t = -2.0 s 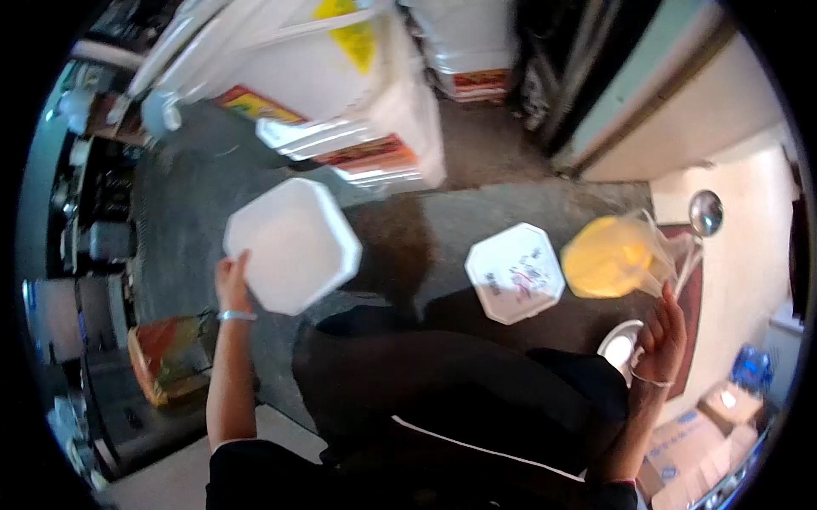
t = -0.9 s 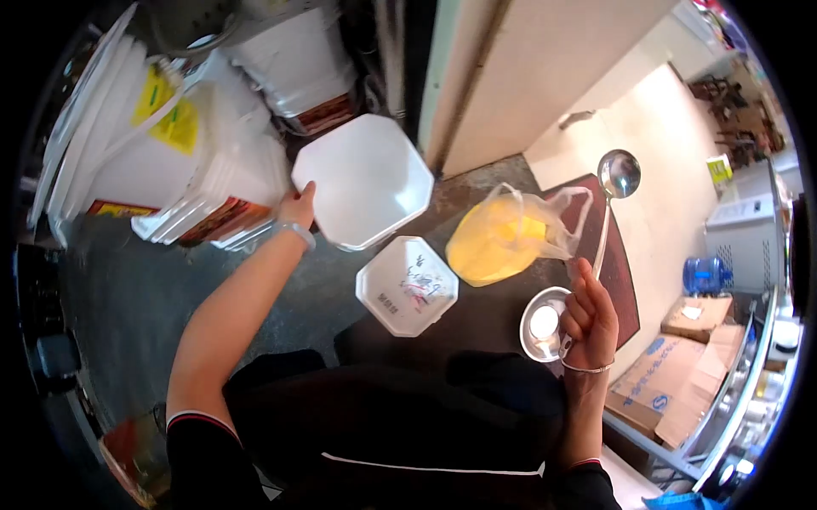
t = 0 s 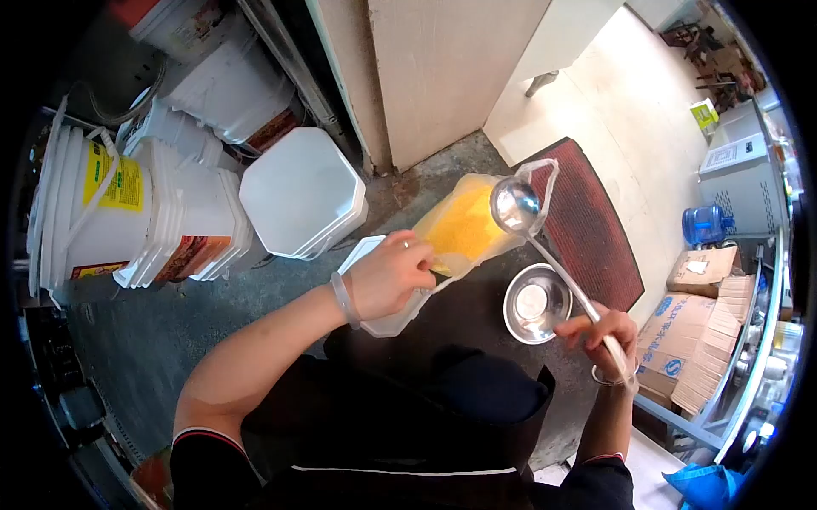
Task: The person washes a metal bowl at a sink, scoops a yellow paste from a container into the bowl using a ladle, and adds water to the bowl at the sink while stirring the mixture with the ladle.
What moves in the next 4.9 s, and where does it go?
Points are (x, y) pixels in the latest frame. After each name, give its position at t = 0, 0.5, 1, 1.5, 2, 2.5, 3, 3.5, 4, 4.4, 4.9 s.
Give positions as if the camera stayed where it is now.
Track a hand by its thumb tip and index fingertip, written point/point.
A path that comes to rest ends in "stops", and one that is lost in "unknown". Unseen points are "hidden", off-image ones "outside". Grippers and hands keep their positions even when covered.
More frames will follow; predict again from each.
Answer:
long metal ladle: (551, 260) (509, 240) (494, 255) (505, 255) (523, 250) (571, 282) (556, 323) (586, 316) (491, 234) (499, 250) (522, 260)
left hand: (416, 284)/(424, 287) (419, 293)/(427, 295) (429, 292)/(440, 292) (431, 295)/(441, 297) (427, 290)/(440, 294) (426, 290)/(443, 292) (429, 289)/(444, 292) (430, 292)/(446, 293) (431, 294)/(444, 295) (436, 296)/(451, 298) (437, 298)/(454, 299)
right hand: (601, 343)/(582, 345) (523, 284)/(521, 277) (504, 260)/(494, 261) (537, 260)/(521, 262) (570, 258)/(551, 262) (636, 311)/(617, 309) (550, 368)/(548, 359) (614, 372)/(605, 363) (492, 267)/(489, 261) (530, 260)/(516, 258) (554, 266)/(539, 265)

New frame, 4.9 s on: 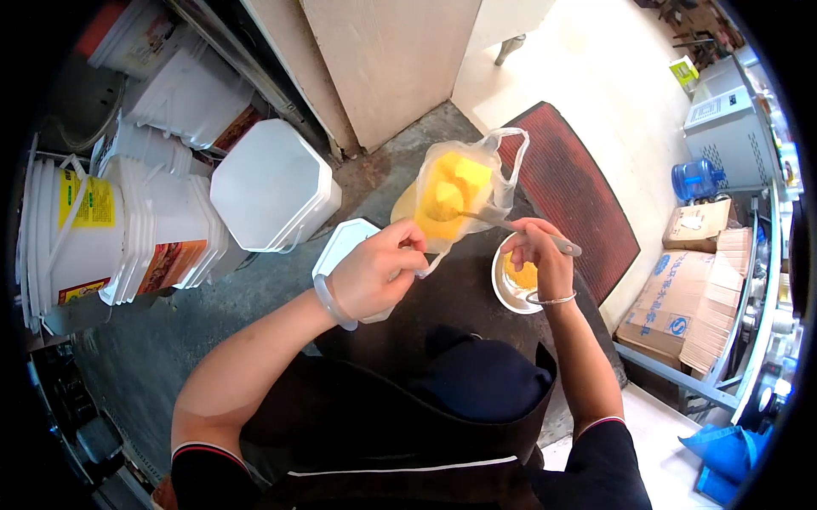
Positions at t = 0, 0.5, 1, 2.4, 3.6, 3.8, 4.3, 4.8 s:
clear plastic bag of yellow meal: (449, 194) (450, 193) (456, 195) (453, 197) (455, 194) (461, 194) (486, 193) (341, 264)
long metal ladle: (498, 222) (551, 244) (550, 293) (517, 228) (557, 257) (566, 295) (531, 279) (531, 279)
left hand: (407, 271)/(425, 270) (407, 268)/(422, 268) (406, 264)/(421, 264) (407, 268)/(421, 270) (412, 249)/(423, 241) (428, 198)/(436, 183) (487, 158)/(495, 153) (598, 258)/(631, 235)
right hand: (533, 225)/(517, 226) (620, 274)/(600, 271) (545, 344)/(543, 332) (570, 252)/(553, 247) (609, 322)/(598, 311) (594, 334)/(585, 325) (549, 330)/(546, 320) (439, 260)/(465, 187)

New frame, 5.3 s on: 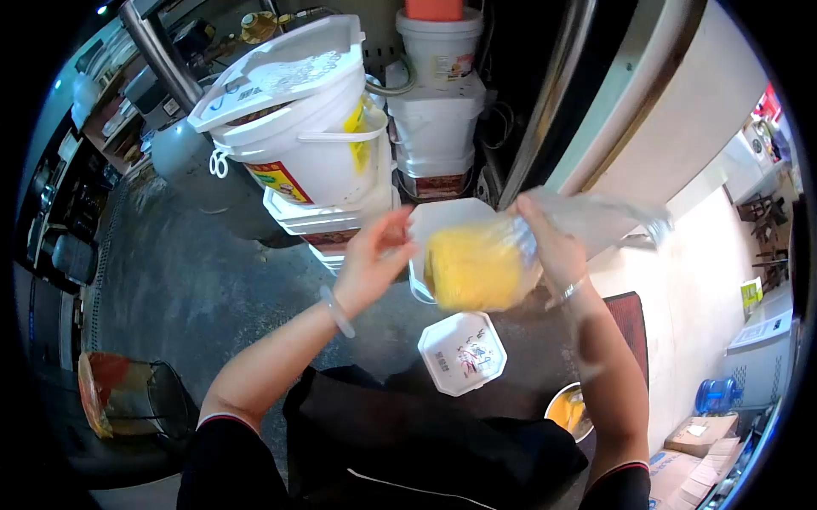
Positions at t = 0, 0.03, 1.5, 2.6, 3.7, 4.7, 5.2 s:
white octagonal plastic bucket: (447, 227) (447, 227) (447, 227) (447, 227) (447, 227) (447, 227) (460, 271)
white octagonal lid with writing: (462, 352) (462, 352) (462, 352) (462, 352) (462, 354) (449, 264) (459, 265)
clear plastic bag of yellow meal: (488, 261) (485, 254) (598, 230) (446, 259) (446, 279) hidden hidden
left hand: (413, 251)/(413, 224) (396, 253)/(396, 233) (388, 301)/(393, 314) (374, 315)/(382, 321) (429, 351)/(425, 360) (406, 268)/(400, 263) (426, 264)/(410, 245)
right hand: (524, 207)/(517, 217) (517, 197)/(510, 207) (663, 186)/(650, 185) (471, 206)/(462, 213) (518, 331)/(522, 320) (496, 253)/(496, 239) (507, 264)/(510, 248)

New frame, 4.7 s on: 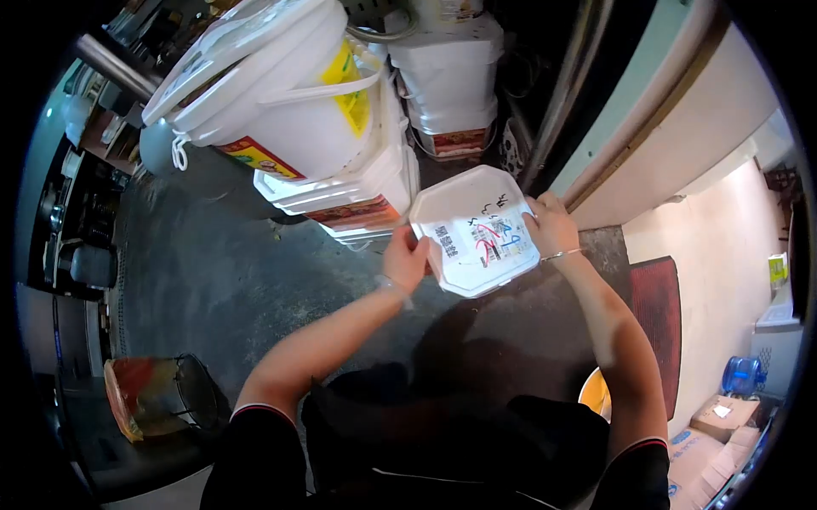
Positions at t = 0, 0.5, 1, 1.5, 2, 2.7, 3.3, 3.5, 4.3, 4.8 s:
white octagonal plastic bucket: (472, 235) (487, 234) (489, 235) (466, 188) (466, 188) (466, 188) (466, 188) (466, 188) hidden hidden
white octagonal lid with writing: (476, 232) (488, 231) (492, 231) (470, 165) (470, 165) (470, 165) (470, 165) (470, 165) hidden hidden
long metal ladle: (610, 401) (610, 401) (610, 401) (610, 401) (610, 401) (646, 390) hidden hidden hidden hidden
stainless steel bowl: (596, 393) (596, 393) (596, 393) (596, 393) (602, 394) (637, 375) hidden hidden hidden hidden
left hand: (427, 240)/(420, 235) (450, 234)/(430, 213) (463, 276)/(467, 285) (446, 211)/(455, 225) (432, 318)/(437, 309) (368, 431)/(412, 435) outside/(339, 496) unknown
right hand: (530, 218)/(530, 202) (543, 231)/(546, 212) (538, 254)/(536, 248) (512, 269)/(508, 251) (581, 428)/(577, 420) (634, 415)/(631, 412) unknown

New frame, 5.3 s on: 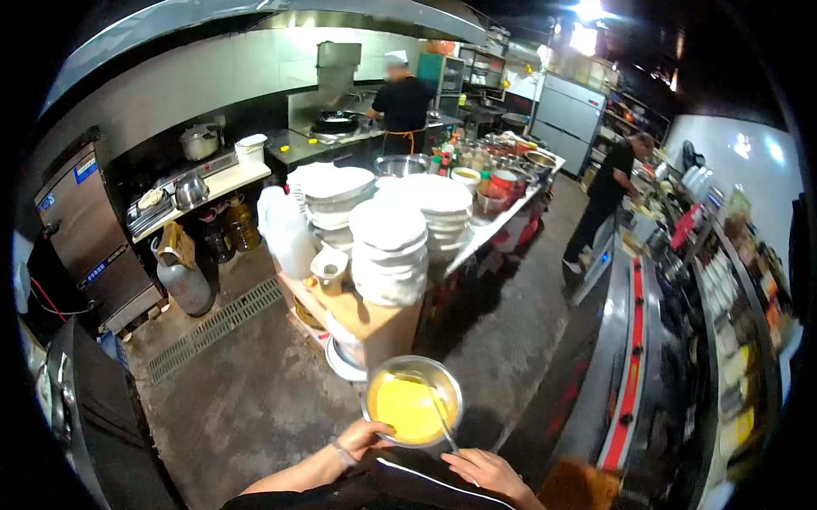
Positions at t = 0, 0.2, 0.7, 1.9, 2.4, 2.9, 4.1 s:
long metal ladle: (440, 418) (518, 330) (576, 229) (580, 142) (576, 131) (584, 134) (536, 121)
stainless steel bowl: (412, 400) (496, 308) (566, 221) (576, 138) (572, 129) (580, 134) (535, 113)
left hand: (389, 428)/(394, 425) (474, 342)/(479, 342) (546, 242)/(547, 247) (568, 148)/(568, 151) (566, 137)/(564, 139) (575, 140)/(574, 142) (533, 119)/(533, 119)
right hand: (457, 471)/(450, 456) (528, 375)/(522, 363) (582, 242)/(579, 237) (586, 144)/(585, 146) (580, 133)/(580, 134) (587, 136)/(586, 136) (544, 120)/(541, 118)

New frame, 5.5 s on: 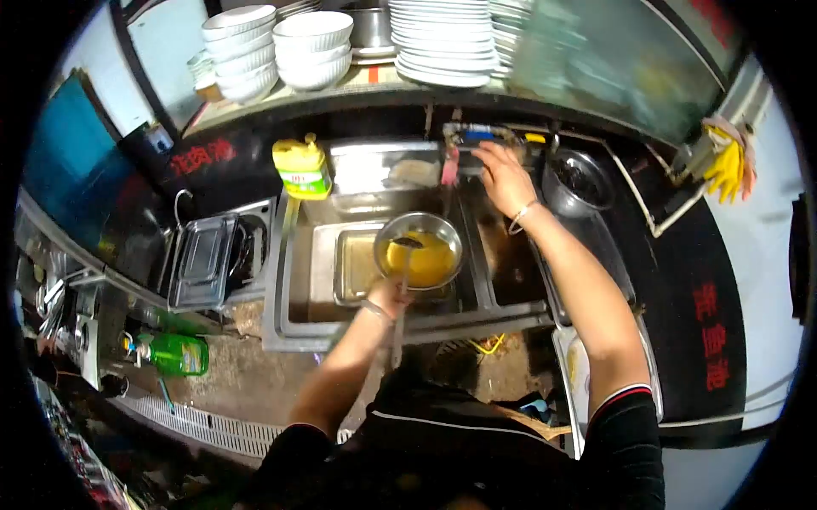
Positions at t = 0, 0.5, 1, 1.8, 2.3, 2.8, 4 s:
long metal ladle: (403, 287) (430, 237) (447, 231) (464, 216) (471, 225) (469, 237) (475, 250)
stainless steel bowl: (417, 251) (435, 202) (435, 202) (425, 213) (434, 224) (425, 237) (421, 244)
left hand: (399, 273)/(403, 274) (422, 219)/(427, 220) (433, 221)/(439, 222) (427, 235)/(432, 230) (432, 249)/(436, 241) (421, 266)/(427, 256) (419, 276)/(425, 266)
right hand: (488, 173)/(480, 153) (473, 155)/(477, 143) (478, 276)/(464, 257) (478, 248)/(470, 234) (498, 213)/(485, 221) (486, 269)/(477, 255) (498, 280)/(488, 268)

